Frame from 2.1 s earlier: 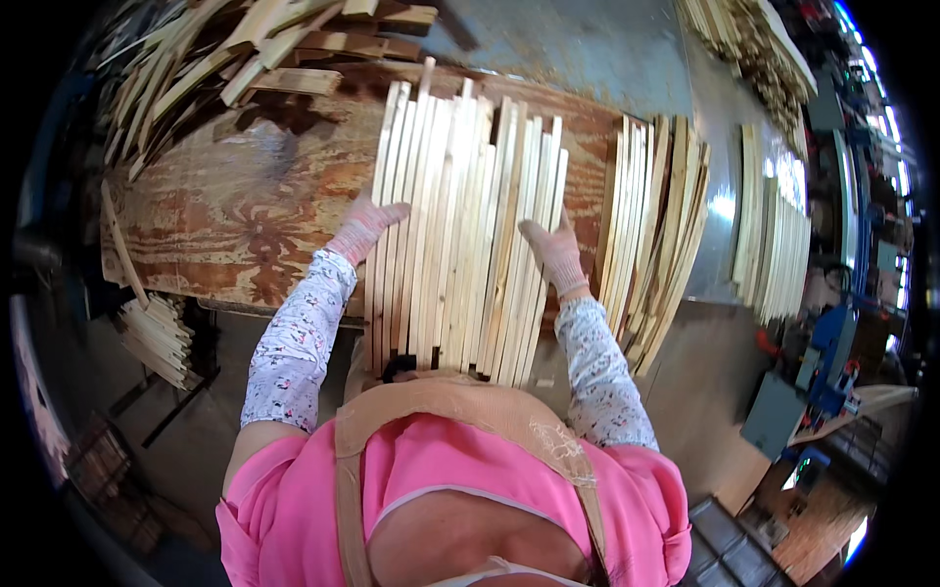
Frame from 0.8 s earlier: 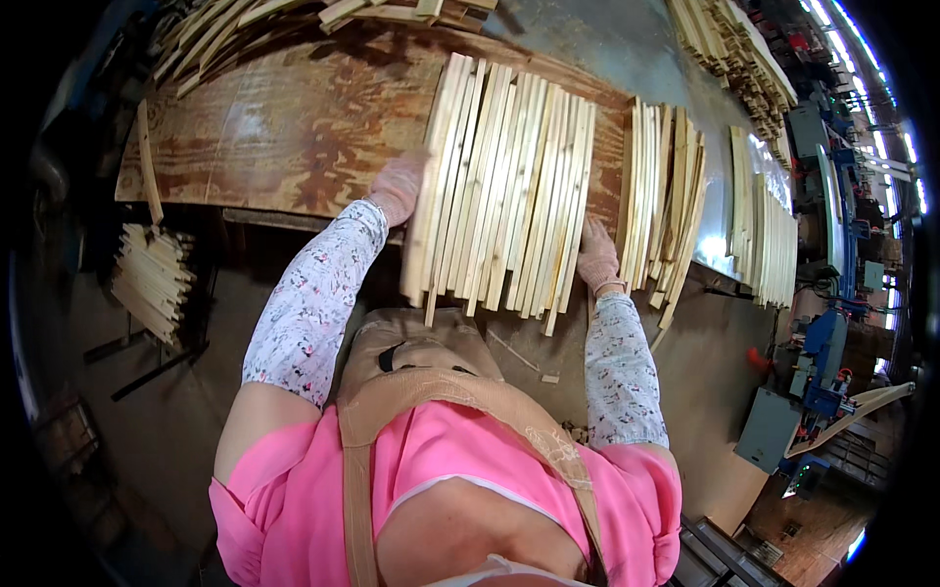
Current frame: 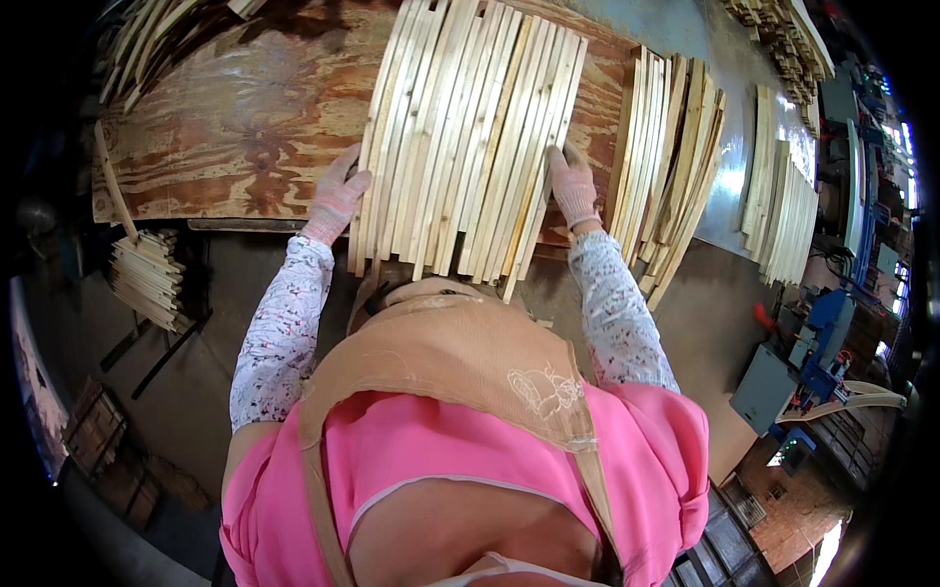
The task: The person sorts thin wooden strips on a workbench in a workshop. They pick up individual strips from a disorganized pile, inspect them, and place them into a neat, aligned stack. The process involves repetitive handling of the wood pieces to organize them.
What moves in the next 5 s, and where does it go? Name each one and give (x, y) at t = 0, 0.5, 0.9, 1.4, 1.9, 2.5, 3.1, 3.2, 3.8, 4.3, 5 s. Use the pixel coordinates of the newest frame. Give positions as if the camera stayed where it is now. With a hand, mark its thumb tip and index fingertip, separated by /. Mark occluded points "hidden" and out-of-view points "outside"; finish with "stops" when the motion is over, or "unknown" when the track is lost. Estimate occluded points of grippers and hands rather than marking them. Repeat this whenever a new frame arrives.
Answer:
yellowish wooden strip: (546, 158) (550, 142) (552, 131) (610, 113) (574, 227) (573, 154) (616, 149) (615, 144) (619, 147) (623, 150) hidden
thin pale wooden strip: hidden hidden hidden hidden hidden hidden (500, 131) (500, 131) (488, 130) (527, 78) (608, 151)
left hand: (368, 175)/(364, 144) (358, 167)/(355, 147) (359, 159)/(357, 143) (377, 154)/(365, 128) (465, 294)/(485, 232) (370, 166)/(344, 112) (382, 175)/(365, 154) (381, 177)/(367, 156) (381, 184)/(366, 153) (375, 182)/(363, 150) (368, 179)/(361, 149)
right hand: (551, 149)/(552, 142) (561, 68)/(570, 48) (574, 20)/(584, 10) (726, 29)/(702, 30) (678, 180)/(680, 184) (572, 234)/(593, 216) (599, 158)/(625, 138) (591, 141)/(615, 120) outside (499, 87)/(520, 61) (601, 145)/(658, 140)

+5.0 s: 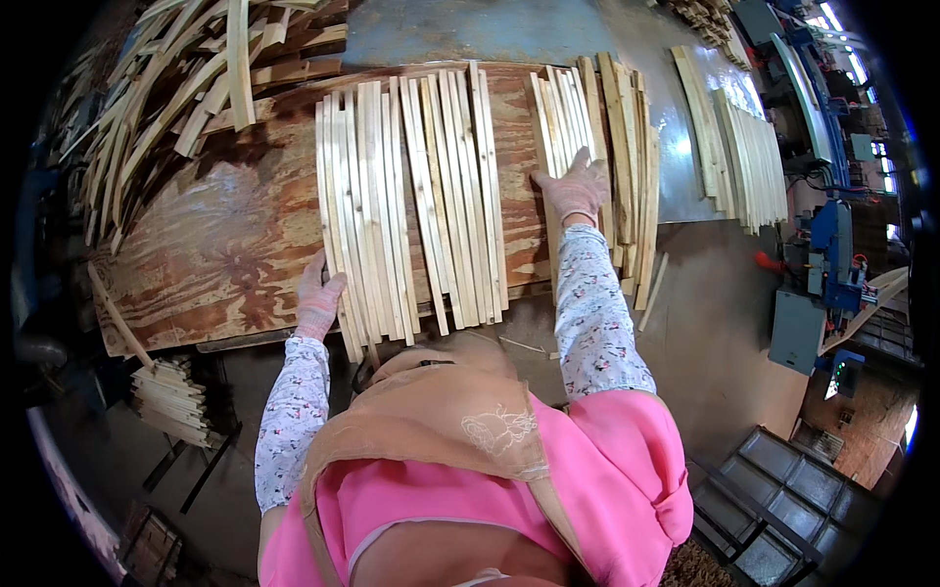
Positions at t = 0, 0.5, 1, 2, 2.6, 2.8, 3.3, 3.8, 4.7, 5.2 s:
wide bundle of pale wooden strips: (411, 205) (440, 195) (437, 194) (441, 179) (441, 179) (441, 179) (441, 179) (441, 179) (431, 187) (418, 206)
small bundle of pale wooden strips: (568, 169) (567, 172) (565, 177) (578, 174) (425, 198) (421, 200) (421, 198) (419, 198) (421, 197) (407, 207)
few curved wooden strips: hidden hidden hidden hidden (498, 172) (498, 172) (493, 178) (481, 189) (491, 183) (480, 186)
left hand: (342, 277)/(329, 251) (375, 258)/(356, 228) (370, 252)/(347, 233) (577, 191)/(535, 165) (429, 222)/(380, 186) (432, 231)/(387, 190) (433, 231)/(391, 186) (445, 240)/(423, 192) (464, 261)/(466, 223) (507, 223)/(470, 197)
right hand: (538, 175)/(589, 148) (533, 179)/(579, 149) (541, 186)/(580, 151) (585, 184)/(595, 176) (444, 200)/(466, 179) (481, 200)/(504, 180) (491, 204)/(504, 188) (485, 210)/(497, 193) (496, 218)/(532, 186) (498, 246)/(508, 217)

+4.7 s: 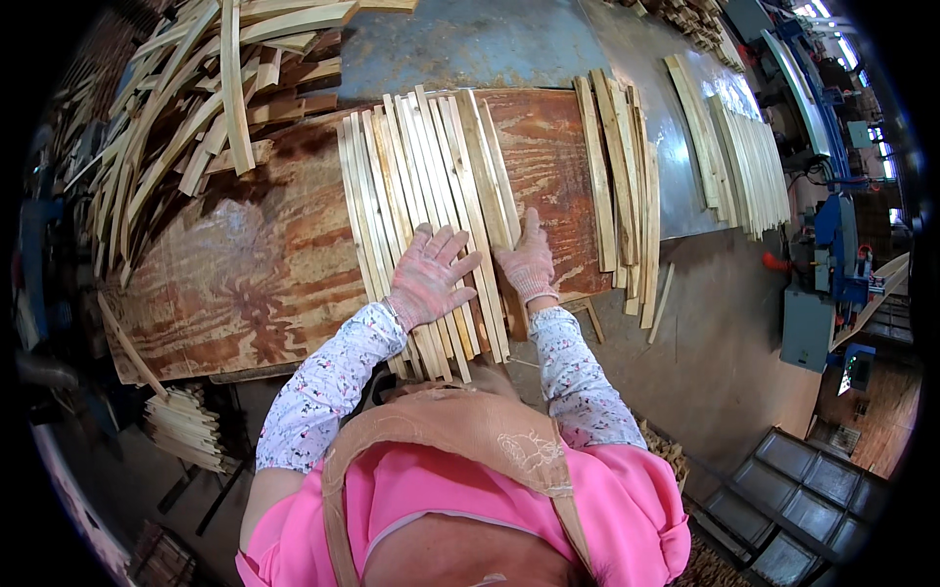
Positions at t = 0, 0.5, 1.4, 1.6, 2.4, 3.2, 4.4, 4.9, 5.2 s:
wide bundle of pale wooden strips: (433, 220) (421, 240) (421, 240) (421, 240) (421, 240) (421, 240) (421, 240) (421, 240) (443, 223)
few curved wooden strips: (492, 213) (480, 220) (299, 268) (287, 302) (222, 288) (132, 414) hidden hidden hidden
brownish wooden strip: hidden hidden (487, 232) (487, 238) (286, 316) (126, 408) hidden hidden hidden
left hand: (468, 293)/(469, 255) (508, 257)/(472, 230) (314, 272)/(295, 254) (303, 305)/(283, 290) (288, 394)/(250, 370) (197, 430)/(179, 440) (191, 376)/(195, 380) (210, 392)/(211, 384) (289, 320)/(291, 298)
right hand: (499, 248)/(534, 213) (501, 279)/(509, 249) (432, 111)/(434, 88) (434, 106)/(438, 90) (257, 280)/(249, 254) (127, 424)/(129, 414) (175, 422)/(181, 405) (340, 337)/(359, 320) (524, 281)/(549, 269)

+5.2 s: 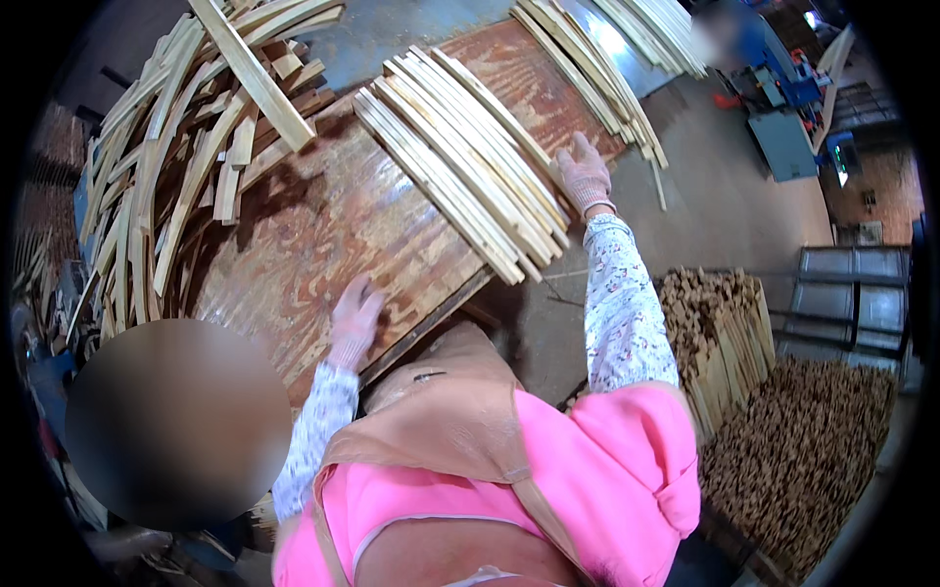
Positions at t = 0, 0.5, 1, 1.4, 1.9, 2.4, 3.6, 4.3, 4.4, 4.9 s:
wide bundle of pale wooden strips: (467, 158) (468, 154) (492, 140) (481, 131) stops
long curved wooden strip: (250, 70) (250, 70) (250, 70) (274, 97) (433, 211) (459, 133) hidden hidden hidden (476, 147)
slender curved wooden strip: hidden hidden hidden hidden hidden hidden hidden (109, 212) (112, 204) (221, 233)
left hand: (384, 294)/(372, 281) (474, 201)/(435, 184) (295, 158)/(304, 157) (357, 192)/(358, 201) (342, 287)/(334, 273) (311, 165)/(284, 142) (214, 295)/(180, 292) (149, 291)/(128, 271) (146, 283)/(127, 262) (258, 346)/(250, 341)
right hand: (565, 157)/(575, 142) (534, 151)/(533, 149) (535, 130)/(538, 119) (320, 142)/(327, 113) (452, 211)/(446, 190) (472, 155)/(483, 143) (344, 52)/(345, 31) (242, 120)/(272, 101) (259, 120)/(274, 101) (395, 199)/(410, 182)

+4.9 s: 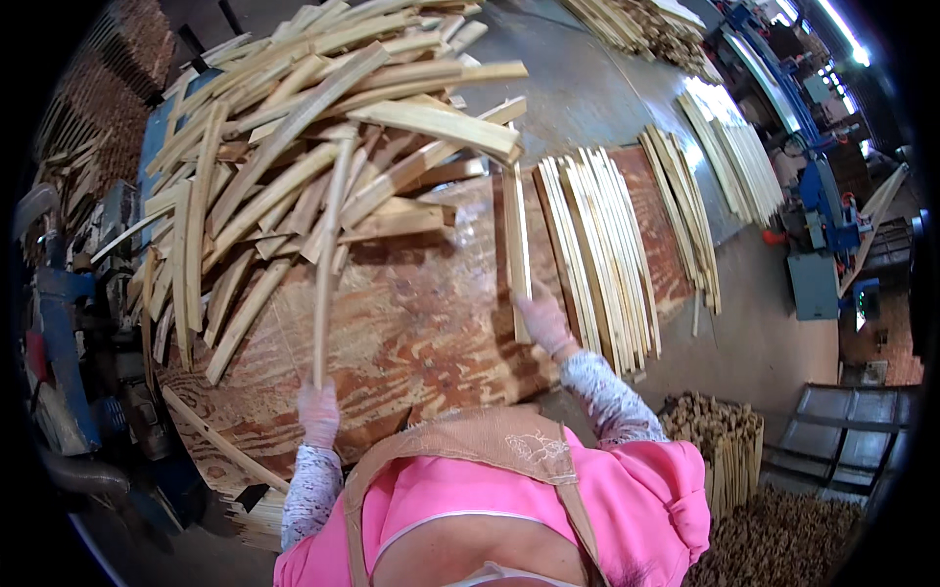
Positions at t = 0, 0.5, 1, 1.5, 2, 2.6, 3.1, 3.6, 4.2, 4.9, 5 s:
flat pale wooden strip: (515, 242) (520, 299) (512, 253) (558, 256) (558, 256) hidden hidden hidden hidden hidden hidden
slender curved wooden strip: (327, 257) (464, 294) (505, 257) (550, 258) (550, 258) hidden hidden hidden hidden hidden hidden
pale wooden strip: hidden (412, 181) (412, 181) (438, 183) (520, 262) (553, 263) (553, 263) hidden hidden hidden hidden
tan wooden strip: hidden (360, 225) (360, 225) (358, 238) (356, 252) (441, 333) (518, 265) (553, 284) (553, 284) hidden hidden
broad pale wooden strip: hidden hidden hidden hidden (350, 201) (350, 201) (356, 192) (458, 271) (613, 260) (623, 264) (623, 264)
knotty yellowish wooden strip: hidden hidden hidden hidden hidden (401, 215) (401, 215) (401, 215) (406, 201) (532, 309) (541, 299)
left hand: (329, 379)/(317, 368) (470, 382)/(450, 357) (470, 306)/(460, 277) (391, 244)/(383, 231) (387, 259)/(401, 266) (496, 371)/(494, 380) (343, 248)/(321, 222) (467, 354)/(473, 354) (403, 186)/(411, 194) (476, 372)/(471, 360) (438, 321)/(429, 291)
right hand: (514, 295)/(524, 280) (520, 368)/(518, 352) (516, 323)/(534, 301) (531, 296)/(545, 270) (531, 299)/(538, 282) (483, 339)/(487, 322) (530, 316)/(541, 297) (456, 288)/(482, 257) (626, 276)/(630, 264) (478, 320)/(487, 305) (506, 312)/(515, 303)

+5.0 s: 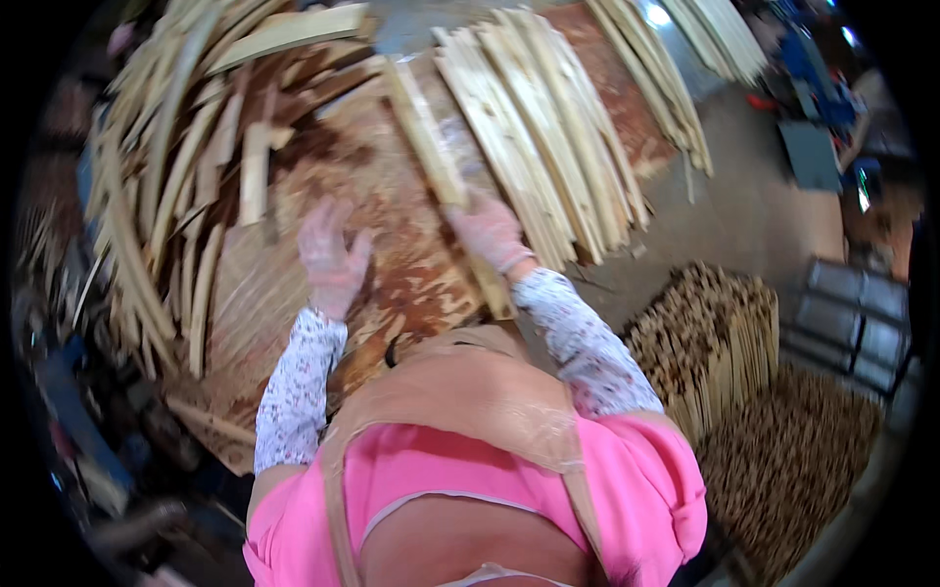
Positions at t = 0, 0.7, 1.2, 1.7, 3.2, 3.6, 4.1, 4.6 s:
knotty yellowish wooden strip: (445, 183) (434, 201) (488, 159) (403, 228) (275, 480) hidden hidden hidden
thin pale wooden strip: (257, 158) (307, 200) (446, 179) (404, 206) stops
flat light wooden strip: hidden (208, 298) (208, 298) (208, 298) (208, 298) (208, 298) (233, 296) (347, 272)
flat light wooden strip: hidden hidden hidden hidden hidden (190, 284) (190, 284) (198, 251)
left hand: (368, 239)/(347, 211) (356, 294)/(330, 275) (478, 294)/(450, 259) (437, 258)/(408, 236) (289, 447)/(296, 448) (252, 500)/(248, 497) (258, 367)/(247, 370) (209, 290)/(186, 281)
right hand: (441, 207)/(454, 194) (462, 190)/(455, 185) (511, 157)/(502, 152) (444, 211)/(435, 196) (323, 350)/(326, 342) (321, 366)/(323, 357) (299, 351)/(302, 341) (382, 309)/(387, 293)

